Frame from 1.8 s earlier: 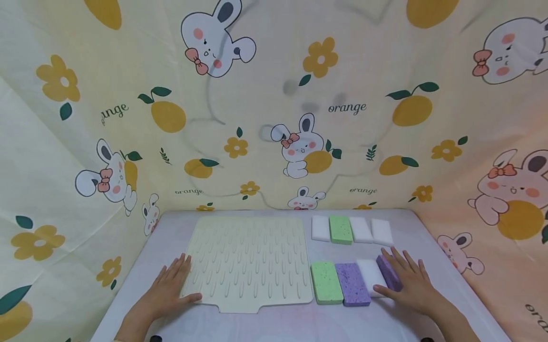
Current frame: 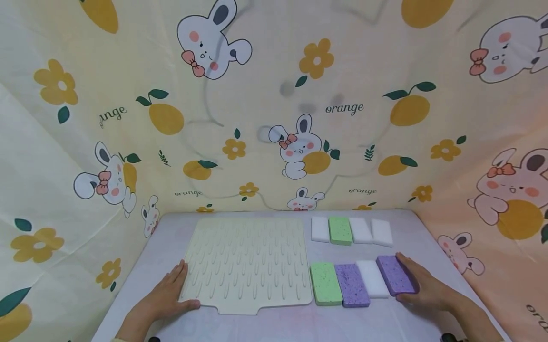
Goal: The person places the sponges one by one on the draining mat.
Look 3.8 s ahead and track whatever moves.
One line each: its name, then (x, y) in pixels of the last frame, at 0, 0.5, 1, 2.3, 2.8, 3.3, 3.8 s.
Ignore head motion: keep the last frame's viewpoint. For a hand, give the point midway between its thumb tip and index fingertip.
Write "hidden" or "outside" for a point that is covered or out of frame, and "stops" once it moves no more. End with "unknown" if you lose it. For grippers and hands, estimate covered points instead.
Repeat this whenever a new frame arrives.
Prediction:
purple sponge: (396, 275) (396, 275) (398, 271) (355, 254) (336, 252) (320, 249) (305, 246)
right hand: (402, 275) (401, 275) (404, 272) (359, 253) (342, 251) (326, 247) (312, 245)

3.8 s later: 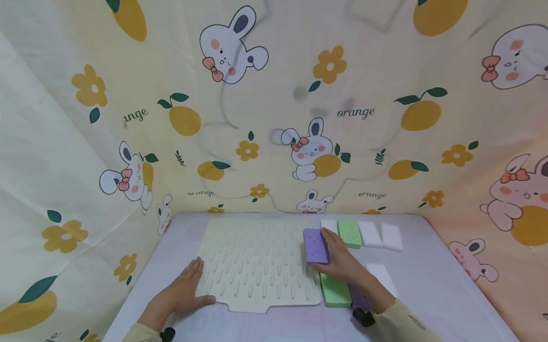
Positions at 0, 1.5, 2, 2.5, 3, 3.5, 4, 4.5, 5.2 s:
purple sponge: (316, 246) (271, 242) (263, 240) (254, 237) (248, 230) (241, 228) (236, 228) (230, 227) (229, 230)
right hand: (322, 246) (279, 242) (270, 240) (260, 236) (254, 231) (248, 228) (243, 227) (237, 227) (236, 230)

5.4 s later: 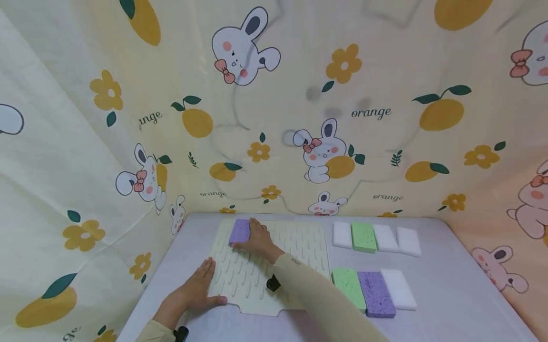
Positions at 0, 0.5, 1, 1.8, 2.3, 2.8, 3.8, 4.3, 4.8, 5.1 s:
right hand: (247, 231) (250, 230) (262, 233) (295, 240) (319, 251) (344, 260) (384, 274) (398, 284) (403, 288) (404, 288)

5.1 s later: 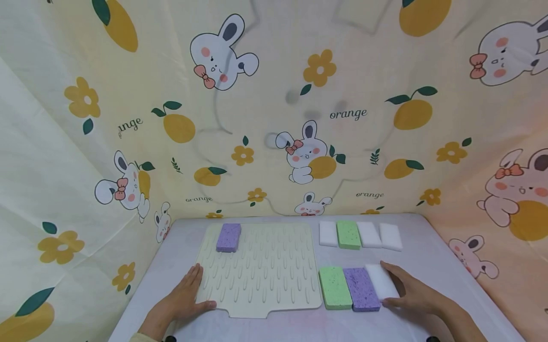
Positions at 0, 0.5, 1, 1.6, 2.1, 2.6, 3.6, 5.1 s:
white sponge: (382, 282) (384, 278) (379, 265) (357, 261) (341, 260) (323, 255) (293, 250) (259, 240)
right hand: (387, 281) (389, 277) (385, 267) (363, 262) (347, 259) (331, 255) (300, 249) (267, 240)

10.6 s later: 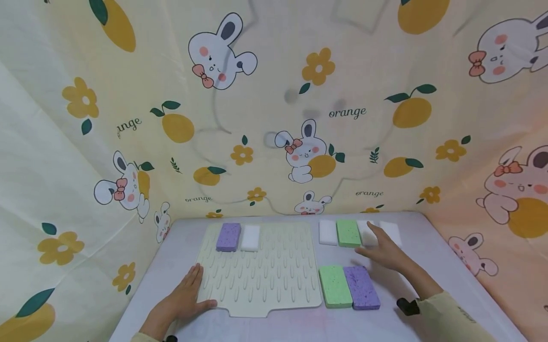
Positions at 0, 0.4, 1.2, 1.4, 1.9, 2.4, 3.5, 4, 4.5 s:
white sponge: (391, 233) (391, 233) (391, 233) (391, 233) (390, 234) (389, 233) (393, 227) (379, 224) (362, 224)
right hand: (366, 235) (380, 236) (393, 234) (395, 235) (399, 236) (396, 234) (398, 227) (386, 224) (367, 223)

